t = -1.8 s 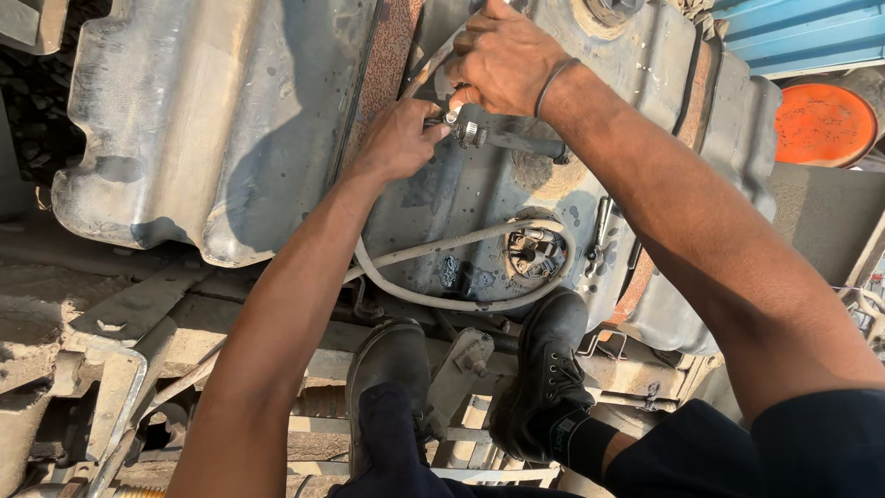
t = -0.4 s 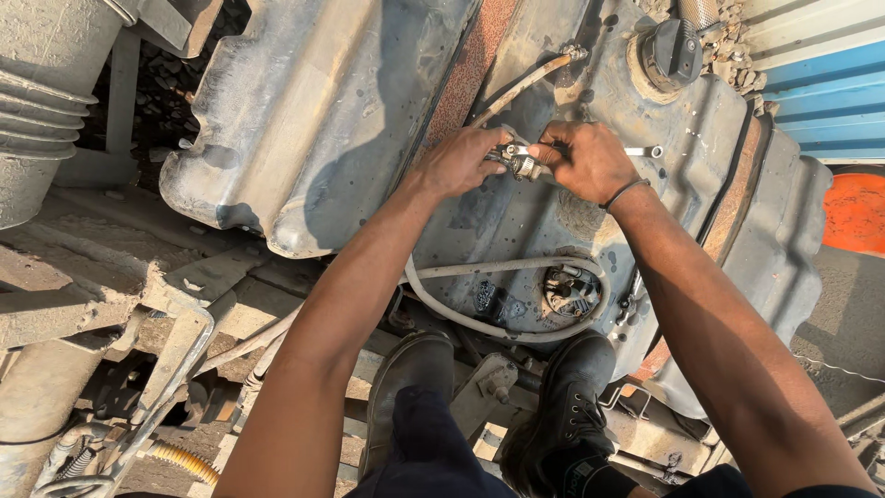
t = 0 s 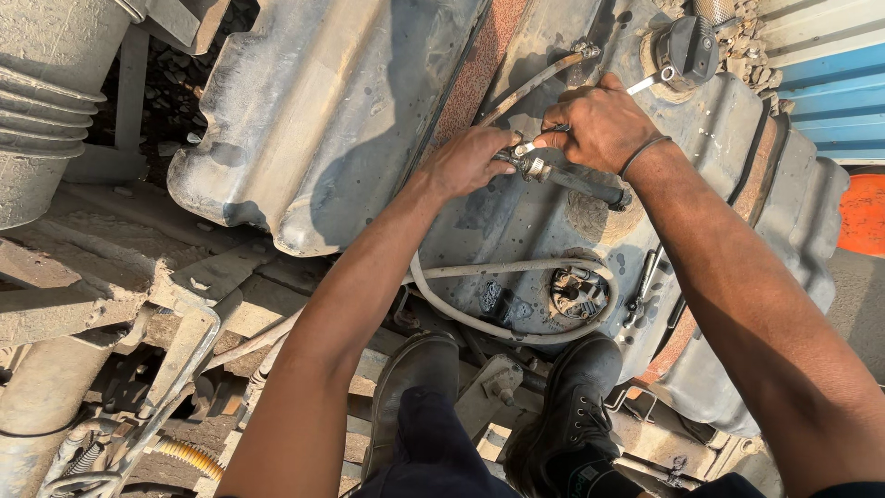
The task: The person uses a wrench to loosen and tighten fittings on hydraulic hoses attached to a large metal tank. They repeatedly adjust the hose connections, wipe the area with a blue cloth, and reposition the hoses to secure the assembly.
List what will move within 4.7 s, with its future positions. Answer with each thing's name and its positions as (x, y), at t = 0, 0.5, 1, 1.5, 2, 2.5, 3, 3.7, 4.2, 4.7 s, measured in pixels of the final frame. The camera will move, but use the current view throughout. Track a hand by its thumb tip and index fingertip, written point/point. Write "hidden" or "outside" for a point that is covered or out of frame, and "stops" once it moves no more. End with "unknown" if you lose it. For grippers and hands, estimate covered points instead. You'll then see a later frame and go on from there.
silver ring wrench: (592, 111) (518, 201) (603, 164) (584, 93) (536, 203) (590, 180) (591, 114) (569, 189) (577, 99) (544, 203)
right hand: (540, 152)/(551, 133) (525, 184)/(526, 195) (550, 161)/(572, 162) (540, 149)/(557, 124) (535, 182)/(542, 177) (556, 164)/(568, 178) (549, 141)/(567, 126) (548, 159)/(549, 184) (538, 133)/(553, 114) (540, 182)/(549, 185)

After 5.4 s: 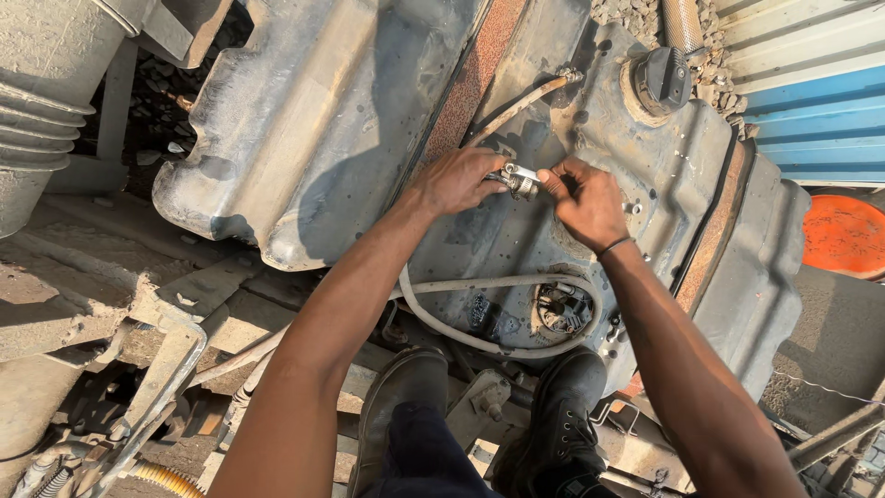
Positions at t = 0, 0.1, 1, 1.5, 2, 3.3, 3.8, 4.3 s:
silver ring wrench: (571, 188) (578, 167) (577, 151) (578, 151) (542, 222) (576, 169) (570, 193) (496, 218)
left hand: (503, 192)/(507, 174) (504, 192)/(504, 174) (507, 207)/(497, 170) (528, 212)/(495, 168) (513, 202)/(498, 168) (522, 207)/(495, 168) (528, 209)/(496, 172) (529, 210)/(495, 168)
right hand: (540, 174)/(553, 182) (544, 165)/(560, 165) (540, 173)/(556, 157) (541, 175)/(556, 162) (516, 200)/(543, 205) (533, 181)/(550, 175) (534, 186)/(560, 188) (493, 213)/(496, 218)

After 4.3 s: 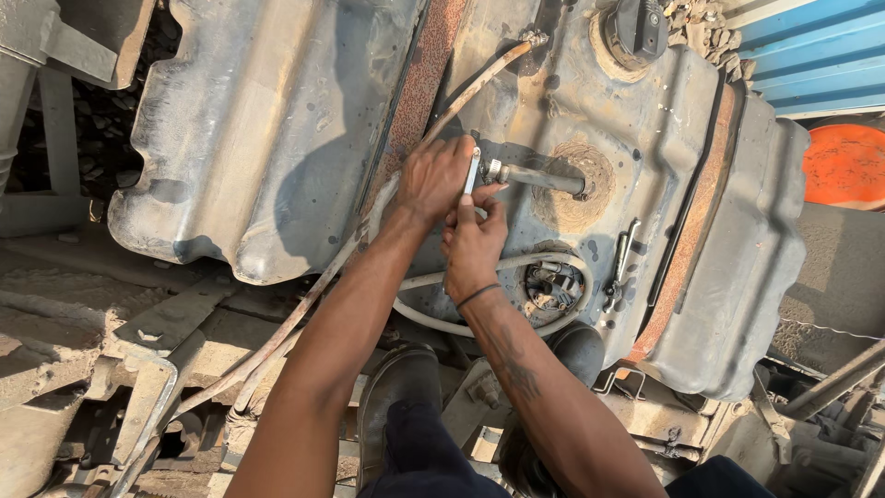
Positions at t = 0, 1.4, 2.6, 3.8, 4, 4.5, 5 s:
silver ring wrench: (466, 201) (524, 186) (534, 170) (535, 167) (540, 149) (524, 186) (490, 207)
left hand: (501, 188)/(462, 146) (494, 184)/(460, 155) (499, 185)/(464, 150) (497, 184)/(463, 152) (496, 184)/(462, 149) (494, 186)/(459, 153) (483, 185)/(455, 154)
right hand: (462, 196)/(466, 201) (503, 172)/(514, 178) (512, 162)/(528, 178) (511, 161)/(520, 181) (511, 147)/(529, 164) (505, 171)/(516, 178) (486, 191)/(489, 201)

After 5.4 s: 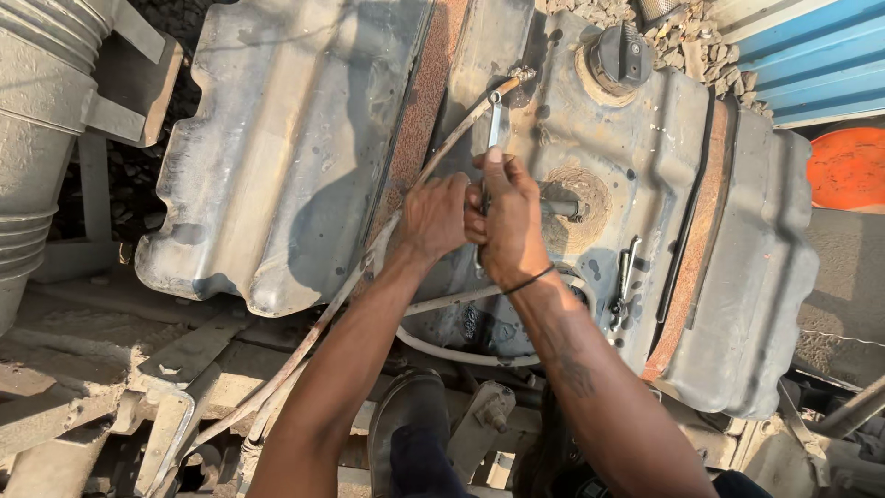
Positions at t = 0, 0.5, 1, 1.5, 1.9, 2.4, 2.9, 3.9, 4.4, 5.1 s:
silver ring wrench: (489, 173) (539, 182) (539, 197) (491, 214) (535, 208) (542, 178) (526, 187) (487, 221) (535, 217) (527, 223)
left hand: (480, 205)/(462, 191) (503, 208)/(470, 175) (506, 207)/(470, 176) (498, 195)/(471, 177) (491, 208)/(465, 164) (482, 198)/(464, 169) (496, 199)/(468, 160) (488, 188)/(479, 166) (472, 189)/(469, 166) (470, 177)/(464, 170)
right hand: (497, 161)/(488, 177) (517, 178)/(535, 190) (514, 188)/(530, 213) (492, 194)/(477, 224) (520, 189)/(526, 219) (519, 170)/(544, 193) (500, 178)/(525, 209) (492, 194)/(485, 227) (529, 211)/(516, 232) (514, 222)/(518, 230)

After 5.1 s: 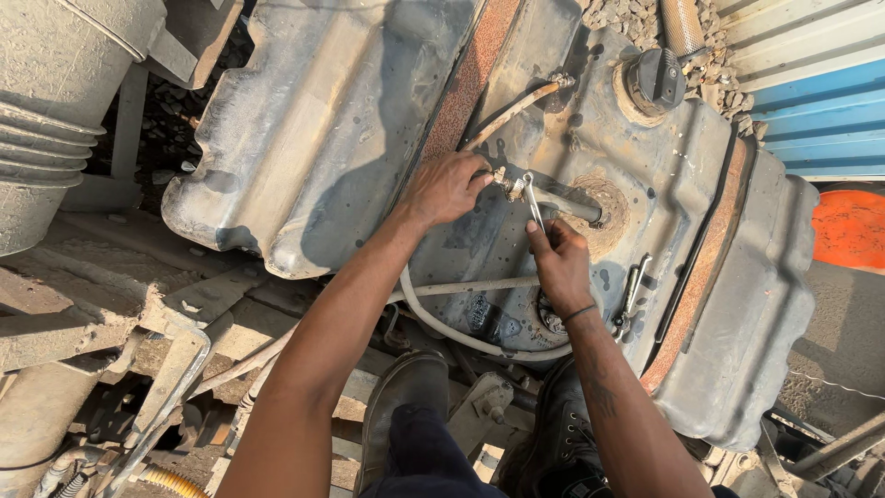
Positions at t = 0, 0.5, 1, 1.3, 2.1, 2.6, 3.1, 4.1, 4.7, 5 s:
silver ring wrench: (541, 228) (569, 233) (606, 234) (605, 231) (643, 241) (628, 271) (623, 285) (623, 275) stops
rust-stained hose with end clamp: (494, 126) (494, 126) (476, 127) (461, 116) (484, 202) (452, 185) (461, 237) stops
left hand: (490, 179)/(483, 173) (495, 183)/(488, 178) (468, 141)/(464, 130) (455, 122)/(455, 121) (481, 205)/(486, 192) (444, 193)/(452, 177) (463, 249)/(469, 235) (473, 249)/(481, 238) stops
right hand: (529, 226)/(530, 235) (560, 229)/(560, 244) (597, 227)/(592, 242) (597, 230)/(593, 243) (634, 232)/(619, 237) (614, 271)/(619, 262) (605, 285)/(619, 280) (607, 268)/(602, 274) stops

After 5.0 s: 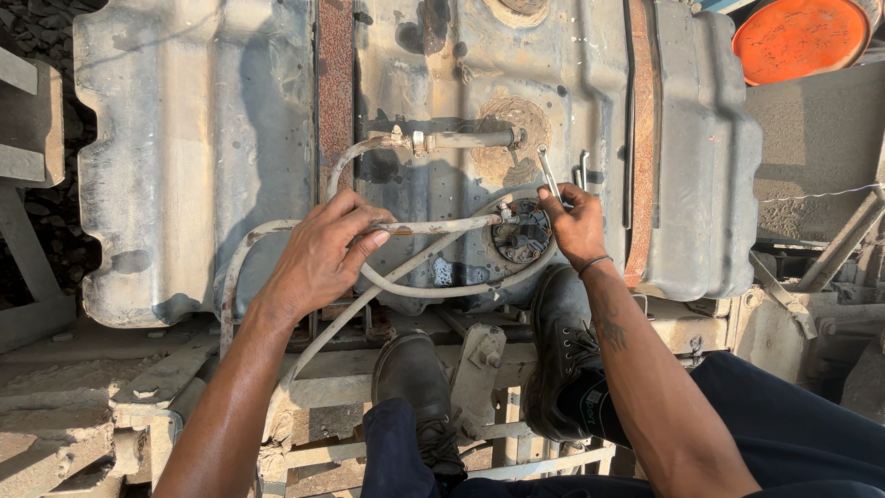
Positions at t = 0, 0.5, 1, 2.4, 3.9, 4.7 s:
silver ring wrench: (556, 194) (525, 203) (503, 211) (526, 178) (529, 149) (639, 233)
rust-stained hose with end clamp: (376, 228) (365, 227) (351, 213) (360, 199) (299, 190) (405, 254)
left hand: (384, 237)/(390, 225) (361, 236)/(366, 222) (453, 245)/(444, 217) (474, 215)/(469, 213) (382, 172)/(422, 189) (495, 250)/(506, 239)
right hand: (541, 193)/(539, 200) (510, 211)/(506, 201) (491, 224)/(487, 215) (517, 173)/(519, 170) (518, 145)/(515, 161) (613, 243)/(585, 220)

